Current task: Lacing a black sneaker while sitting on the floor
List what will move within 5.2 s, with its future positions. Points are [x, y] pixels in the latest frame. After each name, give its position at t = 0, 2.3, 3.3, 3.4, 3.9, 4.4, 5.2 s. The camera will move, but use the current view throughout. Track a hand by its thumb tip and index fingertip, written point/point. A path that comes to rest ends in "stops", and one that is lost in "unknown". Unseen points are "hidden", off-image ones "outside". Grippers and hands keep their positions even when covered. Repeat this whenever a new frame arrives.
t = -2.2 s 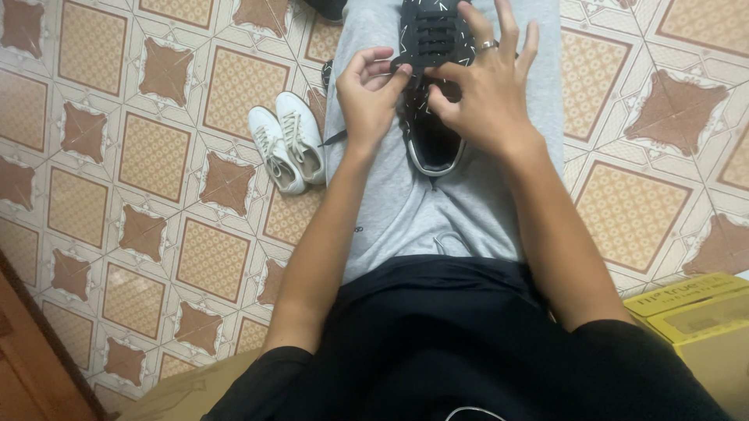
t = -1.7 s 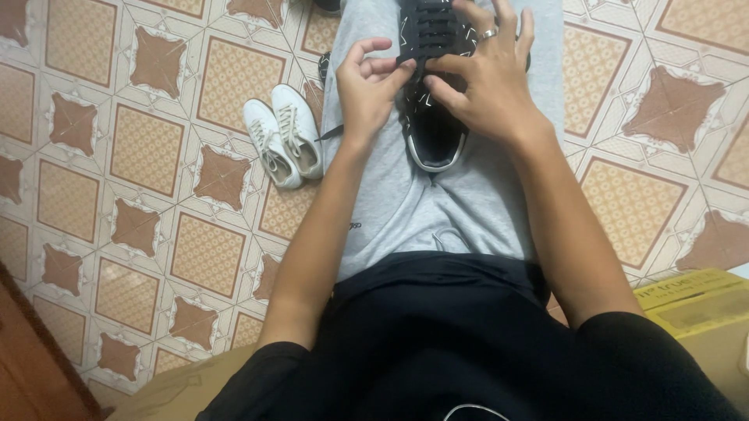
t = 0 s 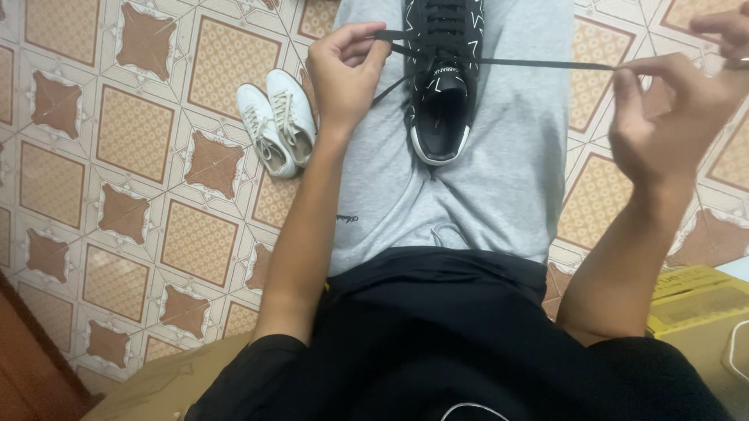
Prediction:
black sneaker with white star pattern: [442, 70] [462, 74] [499, 60] [486, 59] [454, 69] [456, 77] [447, 82]
black flat shoelace: [468, 58] [546, 49] [479, 46] [461, 41] [419, 73] [458, 62] [467, 62]
left hand: [385, 40]/[385, 25] [515, 49]/[506, 56] outside/[485, 27] outside/[379, 16] [374, 25]/[377, 43] [461, 59]/[452, 70] [467, 57]/[457, 74]

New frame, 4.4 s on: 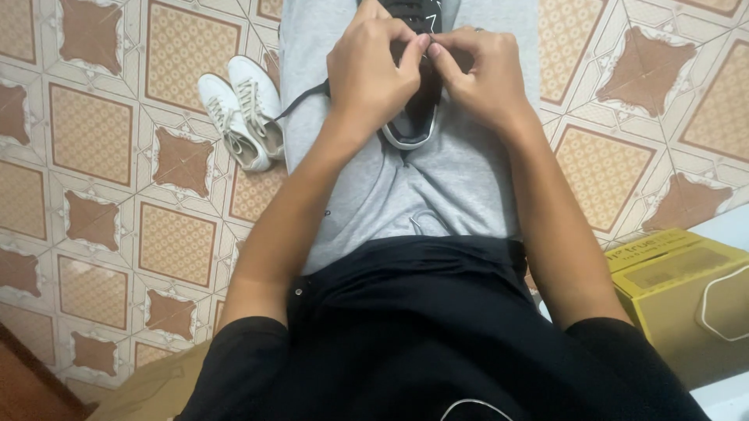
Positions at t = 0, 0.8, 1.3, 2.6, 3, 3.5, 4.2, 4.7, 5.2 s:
black sneaker with white star pattern: [410, 63] [406, 67] [403, 62] [405, 52] [404, 53] [406, 55] [405, 52] [402, 47] [406, 45]
black flat shoelace: [421, 42] [431, 40] [432, 38] [454, 40] [457, 40] [458, 43] [414, 35] [405, 41] [405, 32]
left hand: [423, 39]/[415, 51] [431, 35]/[422, 54] [435, 33]/[421, 49] outside/[401, 6] outside/[391, 28] outside/[405, 34] [374, 65]/[379, 43] [361, 58]/[364, 52] [380, 47]/[382, 41]
right hand: [431, 48]/[425, 43] [442, 42]/[436, 47] [447, 39]/[439, 40] [570, 42]/[570, 48] [654, 61]/[650, 63] [648, 82]/[645, 84] [577, 76]/[574, 63] [456, 45]/[458, 36] [447, 48]/[447, 31]

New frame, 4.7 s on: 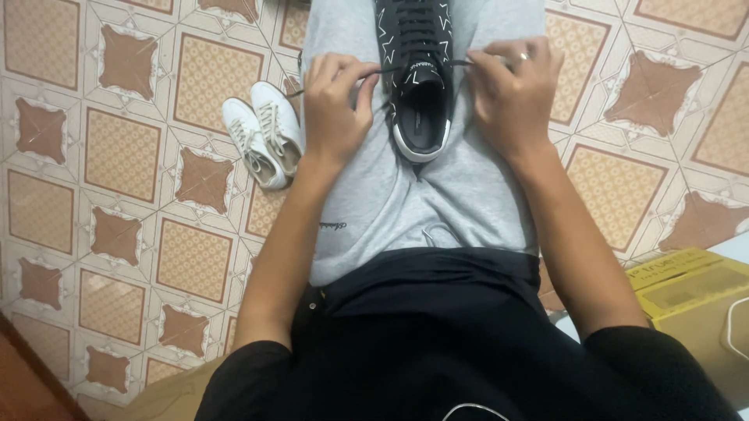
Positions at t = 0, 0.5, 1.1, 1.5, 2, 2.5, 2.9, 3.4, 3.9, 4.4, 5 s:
black flat shoelace: [419, 62] [420, 54] [423, 34] [426, 36] [428, 33] [423, 27] [421, 31] [421, 36] [429, 50] [422, 50] [417, 51]
left hand: [379, 78]/[381, 72] [397, 68]/[397, 63] [425, 57]/[434, 40] [432, 48]/[431, 56] [420, 35]/[425, 41] [425, 44]/[423, 52] [421, 50]/[424, 46] [414, 51]/[415, 48] [401, 64]/[401, 64] [371, 67]/[365, 47] [371, 65]/[371, 62]
right hand: [467, 65]/[469, 57] [459, 68]/[458, 53] [429, 45]/[425, 33] [442, 46]/[425, 24] [423, 64]/[427, 67] [426, 46]/[426, 30] [434, 50]/[431, 45] [440, 57]/[440, 35] [501, 45]/[487, 40] [466, 72]/[456, 59] [481, 58]/[478, 54]

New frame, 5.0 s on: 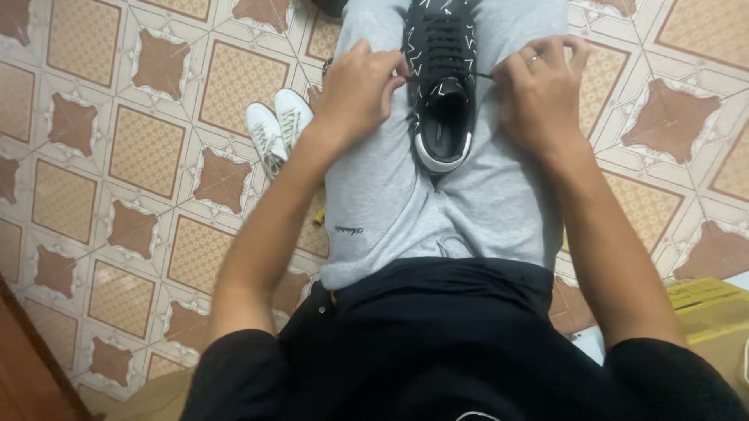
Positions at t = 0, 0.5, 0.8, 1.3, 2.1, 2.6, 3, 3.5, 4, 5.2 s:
black flat shoelace: [445, 69] [446, 62] [456, 53] [454, 45] [452, 50] [455, 57] [454, 50] [458, 51] [461, 54] [451, 55]
left hand: [400, 80]/[401, 77] [401, 60]/[421, 50] [435, 55]/[442, 33] [442, 59]/[447, 33] [453, 68]/[446, 31] [452, 66]/[442, 49] [451, 49]/[440, 42] [459, 55]/[463, 50] [468, 51]/[469, 62] [458, 57]/[457, 48]
right hand: [505, 78]/[503, 75] [491, 71]/[477, 56] [484, 56]/[473, 45] [469, 54]/[463, 31] [460, 49]/[460, 34] [469, 52]/[467, 42] [461, 54]/[473, 47] [460, 55]/[461, 45] [464, 60]/[473, 42] [449, 61]/[453, 61]

